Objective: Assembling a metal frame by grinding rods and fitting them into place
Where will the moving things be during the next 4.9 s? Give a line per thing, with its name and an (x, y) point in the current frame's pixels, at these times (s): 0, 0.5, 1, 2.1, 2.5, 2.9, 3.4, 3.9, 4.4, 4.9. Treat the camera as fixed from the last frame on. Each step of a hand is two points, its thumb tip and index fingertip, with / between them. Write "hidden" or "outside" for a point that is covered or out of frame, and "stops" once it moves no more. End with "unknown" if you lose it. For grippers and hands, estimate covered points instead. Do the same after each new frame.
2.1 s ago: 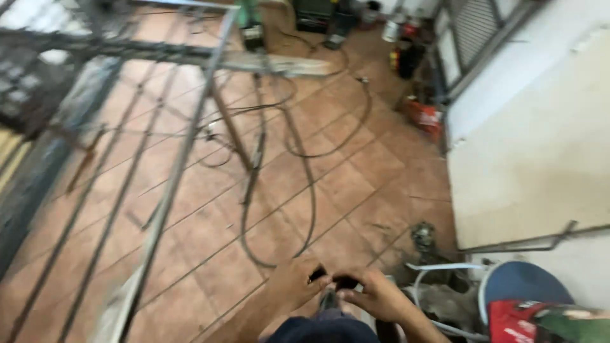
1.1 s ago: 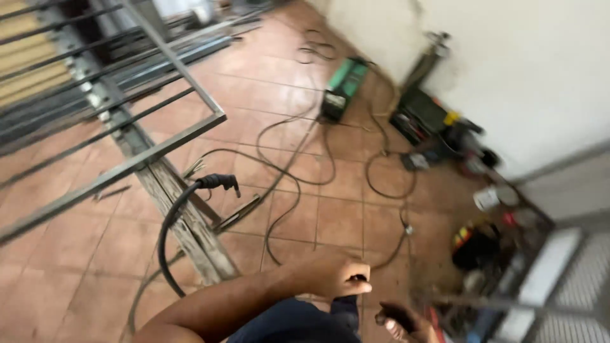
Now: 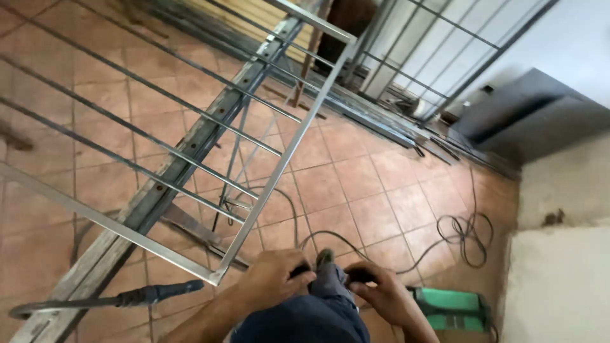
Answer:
flat steel bar with drilled holes: (208, 129) (208, 129) (208, 129) (233, 117) (255, 134) (272, 149) (289, 160) (310, 149) (341, 145) (308, 127)
left hand: (314, 276)/(308, 271) (291, 127)/(282, 129) (268, 102)/(261, 101) (231, 102)/(230, 103) (253, 117)/(254, 118) (285, 132)/(278, 137) (308, 147)/(304, 152) (269, 113)/(267, 119) (333, 160)/(333, 166) (302, 159)/(291, 157)
right hand: (348, 284)/(344, 273) (345, 109)/(338, 109) (300, 61)/(294, 58) (280, 60)/(273, 50) (289, 71)/(286, 64) (307, 77)/(305, 74) (337, 99)/(325, 92) (336, 122)/(331, 125) (374, 103)/(376, 105) (331, 105)/(322, 103)

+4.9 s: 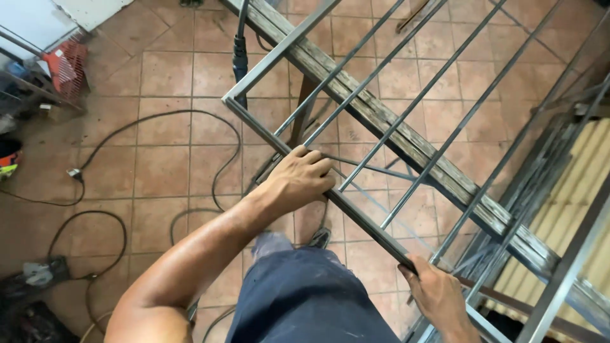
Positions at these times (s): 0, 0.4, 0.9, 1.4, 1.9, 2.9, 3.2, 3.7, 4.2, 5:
flat steel bar with drilled holes: (372, 229) (371, 206) (350, 177) (365, 185) (362, 185) (365, 203) (365, 203) (363, 197) (367, 209) (360, 200)
round steel rod: (338, 67) (338, 67) (338, 67) (338, 67) (338, 67) (324, 59) (325, 52) (323, 53) (323, 50) (323, 58)
left hand: (324, 202)/(326, 183) (271, 137)/(281, 116) (255, 120)/(264, 119) (264, 126)/(271, 118) (262, 112)/(278, 113) (308, 100)/(295, 112) (306, 95)/(289, 107) (293, 102)/(281, 108) (296, 99)/(285, 104) (285, 116)/(285, 112)
right hand: (402, 269)/(408, 260) (421, 259)/(416, 254) (406, 258)/(415, 260) (421, 253)/(430, 251) (404, 256)/(417, 242) (379, 245)/(395, 251) (383, 249)/(400, 254) (384, 244)/(398, 254) (383, 251)/(395, 251) (366, 237)/(379, 240)

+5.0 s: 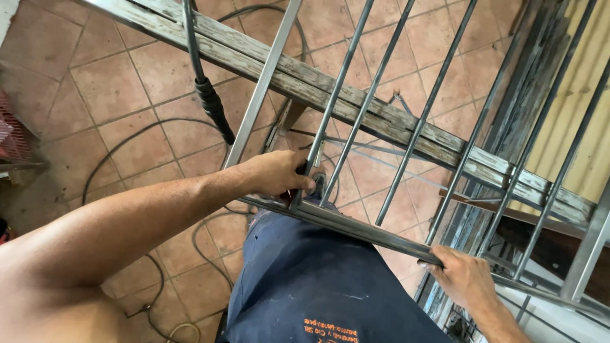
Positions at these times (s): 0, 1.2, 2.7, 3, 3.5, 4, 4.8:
flat steel bar with drilled holes: (417, 250) (410, 244) (400, 241) (400, 242) (456, 264) (448, 260) (436, 264)
round steel rod: (333, 100) (323, 97) (338, 72) (338, 72) (327, 99) (312, 132) (330, 124)
left hand: (311, 185)/(306, 172) (311, 178)/(291, 181) (277, 210)/(271, 183) (286, 211)/(274, 186) (304, 160)/(284, 159) (297, 167)/(278, 166) (263, 197)/(258, 197)
right hand: (422, 266)/(431, 256) (417, 260)/(434, 254) (410, 252)/(419, 244) (407, 252)/(418, 246) (413, 250)/(422, 244) (412, 254)/(422, 246) (411, 252)/(426, 257)

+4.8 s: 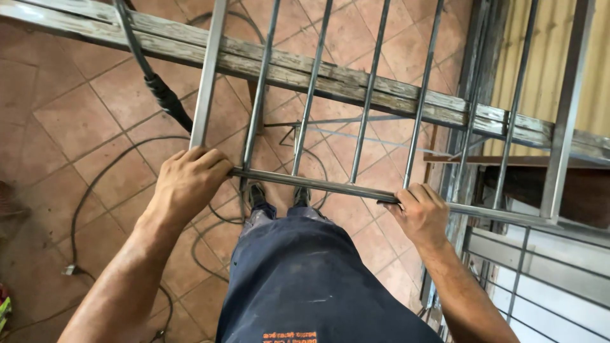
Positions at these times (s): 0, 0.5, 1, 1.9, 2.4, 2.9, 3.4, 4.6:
flat steel bar with drilled holes: (405, 200) (393, 195) (435, 204) (464, 207) (459, 206) (464, 207) (443, 203) (405, 199)
round steel rod: (473, 101) (473, 101) (473, 101) (548, 148) (549, 149) (543, 150) (556, 143) (497, 131)
left hand: (228, 171)/(223, 172) (277, 179)/(270, 161) (479, 226)/(477, 218) (516, 220)/(510, 218) (514, 217)/(508, 217) (524, 220)/(510, 217) (499, 218)/(493, 210) (466, 210)/(457, 210)
right hand: (386, 200)/(399, 200) (394, 210)/(413, 193) (539, 187)/(529, 182) (526, 185)/(517, 182) (528, 190)/(521, 187) (526, 187)/(517, 190) (521, 167)/(507, 152) (472, 177)/(473, 174)

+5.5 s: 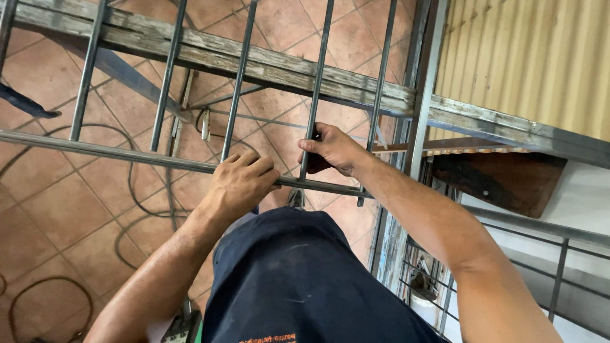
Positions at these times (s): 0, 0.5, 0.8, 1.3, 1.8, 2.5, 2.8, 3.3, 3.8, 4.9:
flat steel bar with drilled holes: (186, 164) (187, 166) (186, 164) (213, 162) (245, 152) (243, 151) (235, 153) (190, 157) (185, 174) (157, 153)
round steel rod: (239, 81) (239, 81) (239, 81) (239, 81) (239, 81) (239, 81) (239, 81) (239, 81) (239, 81) (245, 48)
round steel rod: (315, 91) (316, 97) (318, 90) (318, 91) (316, 84) (316, 90) (317, 87) (300, 30) stops
left hand: (280, 180)/(267, 180) (279, 184)/(268, 181) (279, 182)/(268, 180) (281, 173)/(270, 177) (280, 155)/(283, 160) (283, 155)/(279, 165) (281, 155)/(277, 164) (278, 166)/(269, 173) (225, 198)/(224, 195) (203, 157)/(200, 166)
right hand: (296, 142)/(304, 142) (296, 144)/(304, 143) (298, 143)/(304, 143) (298, 146)/(305, 145) (302, 144)/(303, 146) (300, 150)/(303, 148) (303, 137)/(300, 137) (313, 134)/(318, 116) (241, 148)/(225, 140) (222, 154)/(226, 146)

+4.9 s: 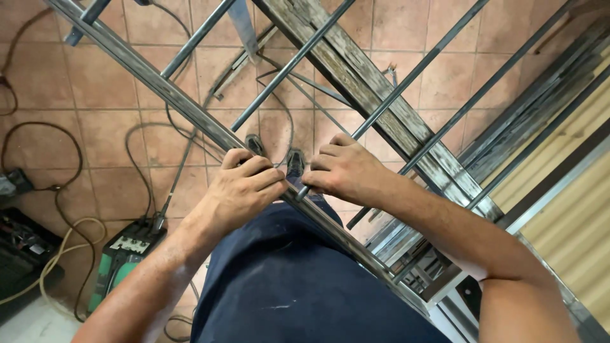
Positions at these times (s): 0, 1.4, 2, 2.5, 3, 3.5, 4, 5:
flat steel bar with drilled holes: (243, 154) (196, 135) (190, 137) (157, 126) (167, 133) (173, 142) (125, 159) hidden
round steel rod: (196, 39) (196, 39) (196, 39) outside outside outside outside hidden
round steel rod: (291, 65) (351, 4) outside outside outside outside outside hidden
round steel rod: (391, 98) (442, 51) (442, 51) (442, 51) (442, 51) (442, 51) (442, 51) hidden
left hand: (284, 185)/(274, 189) (207, 138)/(210, 138) (197, 123)/(195, 136) (157, 123)/(162, 116) (186, 137)/(197, 140) (189, 137)/(197, 142) (129, 188)/(134, 186) outside
right hand: (305, 195)/(308, 179) (261, 113)/(254, 101) (256, 139)/(249, 124) (192, 73)/(165, 50) (188, 75)/(175, 59) (186, 89)/(178, 73) (119, 145)/(77, 135) outside

